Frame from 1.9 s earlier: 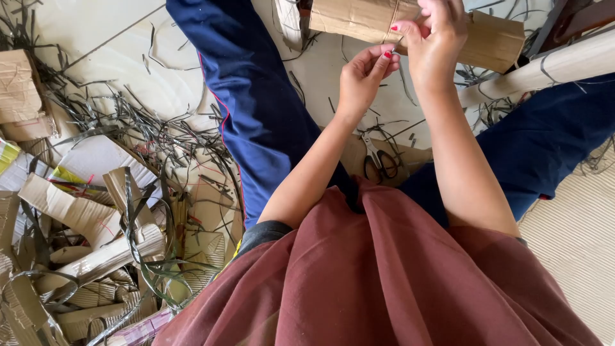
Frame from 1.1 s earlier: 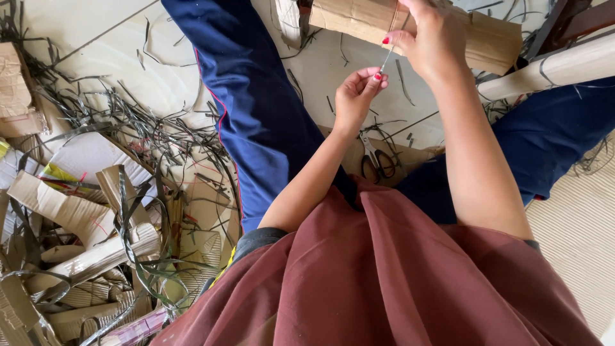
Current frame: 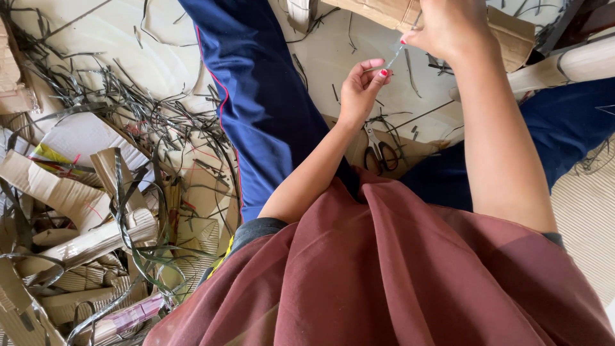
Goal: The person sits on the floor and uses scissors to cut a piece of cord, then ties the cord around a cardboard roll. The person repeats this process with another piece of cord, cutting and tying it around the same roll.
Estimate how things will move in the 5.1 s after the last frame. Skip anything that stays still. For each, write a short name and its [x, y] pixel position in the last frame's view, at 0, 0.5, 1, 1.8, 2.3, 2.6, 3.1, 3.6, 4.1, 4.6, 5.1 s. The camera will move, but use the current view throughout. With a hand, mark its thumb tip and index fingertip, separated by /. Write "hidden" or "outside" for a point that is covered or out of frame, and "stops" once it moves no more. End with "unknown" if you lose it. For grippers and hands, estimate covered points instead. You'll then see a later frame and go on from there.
short dark plastic cord: [397, 52] [403, 50] [396, 42] [396, 41] [395, 42] [395, 42] [401, 39] [404, 45] [401, 43] [416, 31] [419, 19]
left hand: [383, 72]/[382, 62] [388, 65]/[385, 52] [385, 68]/[383, 57] [391, 71]/[389, 60] [388, 71]/[387, 60] [381, 71]/[377, 60] [390, 57]/[395, 48] [398, 68]/[403, 63] [390, 69]/[397, 64] [397, 49]/[405, 52] [405, 19]/[420, 1]

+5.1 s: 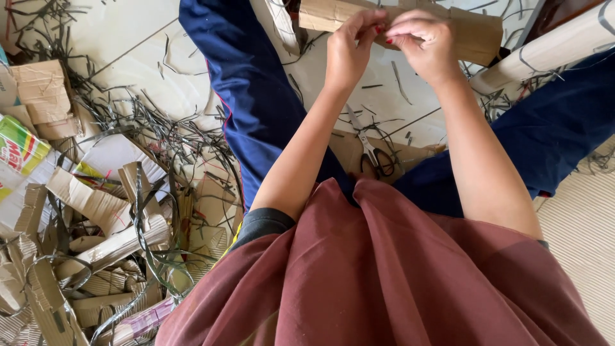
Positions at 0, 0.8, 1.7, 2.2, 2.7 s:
left hand: [372, 31]/[381, 14] [374, 36]/[363, 11] [369, 35]/[360, 13] [381, 38]/[377, 32] [365, 65]/[370, 67]
right hand: [388, 31]/[385, 34] [383, 16]/[390, 16] [390, 23]/[385, 28] [388, 20]/[398, 20] unknown

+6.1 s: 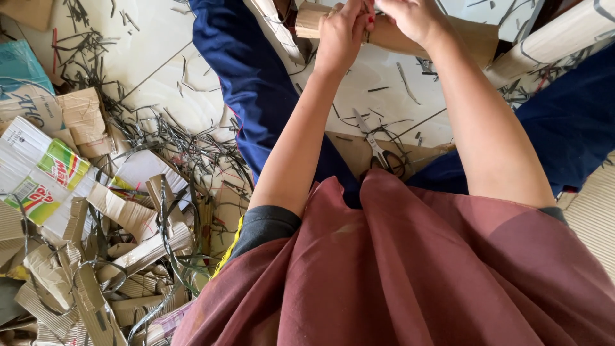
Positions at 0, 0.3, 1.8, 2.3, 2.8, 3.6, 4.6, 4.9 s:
black-handled scissors: [374, 145] [374, 145] [374, 145] [374, 145] [374, 145] [374, 145] [378, 145] [391, 133]
left hand: [360, 14]/[366, 16] [356, 17]/[364, 16] [364, 26]/[347, 23] [365, 21]/[360, 28] [364, 23]/[364, 29] [343, 67]/[333, 44] [343, 108]/[345, 90] [371, 16]/[364, 1]
right hand: [376, 5]/[383, 7] [377, 23]/[393, 27] unknown

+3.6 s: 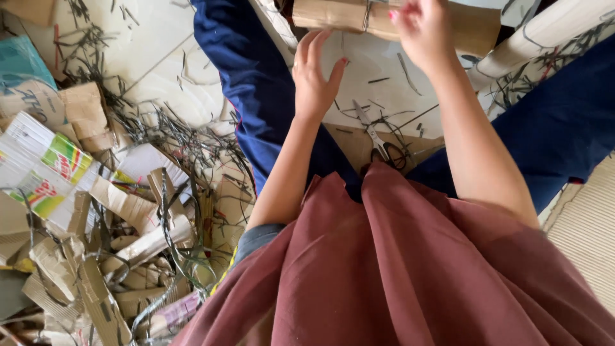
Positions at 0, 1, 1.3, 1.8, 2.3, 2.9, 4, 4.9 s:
black-handled scissors: [376, 139] [378, 138] [390, 123] [402, 85] [387, 66] [384, 102] [367, 100] [374, 102]
left hand: [338, 57]/[328, 33] [341, 99]/[342, 81] [367, 4]/outside unknown

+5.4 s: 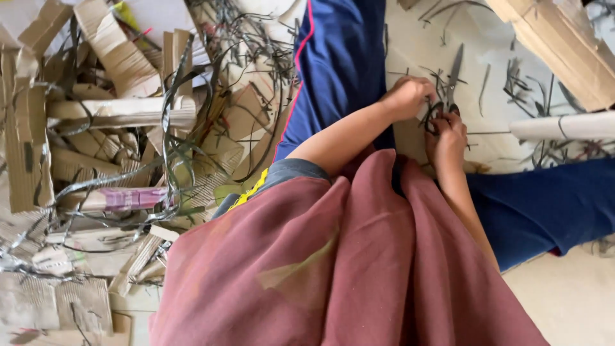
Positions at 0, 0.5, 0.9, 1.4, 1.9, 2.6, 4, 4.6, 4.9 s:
black-handled scissors: [449, 96] [449, 99] [450, 98] [446, 95] [446, 97] hidden [461, 121] [449, 137] [451, 132]
long dark plastic cord: [168, 115] [168, 115] [168, 115] [168, 115] [164, 118] [311, 148] [413, 81] [411, 87] [425, 87]
left hand: [428, 99]/[435, 100] [389, 53]/[402, 36] [358, 6]/outside [238, 49]/[244, 36] [208, 75]/[208, 66] [456, 108]/[455, 109] [431, 67]/[436, 65] [435, 65]/[445, 58] [435, 25]/[465, 64]
right hand: [427, 133]/[434, 121] [430, 134]/[434, 120] [430, 136]/[435, 120] [427, 133]/[434, 121] [426, 133]/[435, 120] [467, 104]/[464, 102] [452, 142]/[459, 146] [457, 161]/[440, 156] [453, 154]/[441, 152]

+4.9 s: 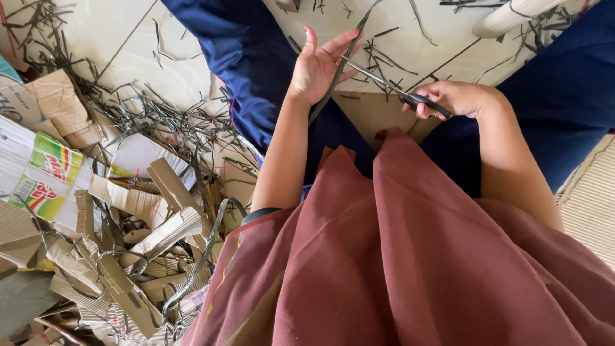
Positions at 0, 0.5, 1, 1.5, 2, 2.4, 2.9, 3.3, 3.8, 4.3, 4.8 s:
black-handled scissors: [399, 92] [395, 88] [394, 92] [383, 98] [401, 94] [403, 95] [404, 95] [404, 95] [401, 89] [428, 101] [385, 105]
long dark plastic cord: [327, 93] [325, 94] [323, 99] [328, 101] [329, 100] [336, 100] [358, 93] [335, 81] [337, 78] [328, 90] [323, 93]
dark plastic cord piece: hidden hidden hidden [370, 28] [379, 26] [390, 34] stops
left hand: [305, 26]/[359, 32] [352, 64]/[363, 40] [355, 67]/[361, 54] [358, 69]/[367, 57] [362, 74]/[370, 56] [368, 89]/[375, 64] [365, 83]/[378, 82] [341, 66]/[347, 77] [341, 61]/[348, 56] [341, 72]/[351, 44] [323, 44]/[358, 45]
right hand: [417, 110]/[405, 114] [408, 97]/[403, 115] [409, 108]/[411, 123] [399, 113]/[408, 125] [404, 111]/[413, 111] [361, 94]/[357, 80] [405, 54]/[401, 55] [440, 31]/[443, 23] [404, 116]/[414, 118] [445, 117]/[438, 115] [399, 119]/[398, 125]

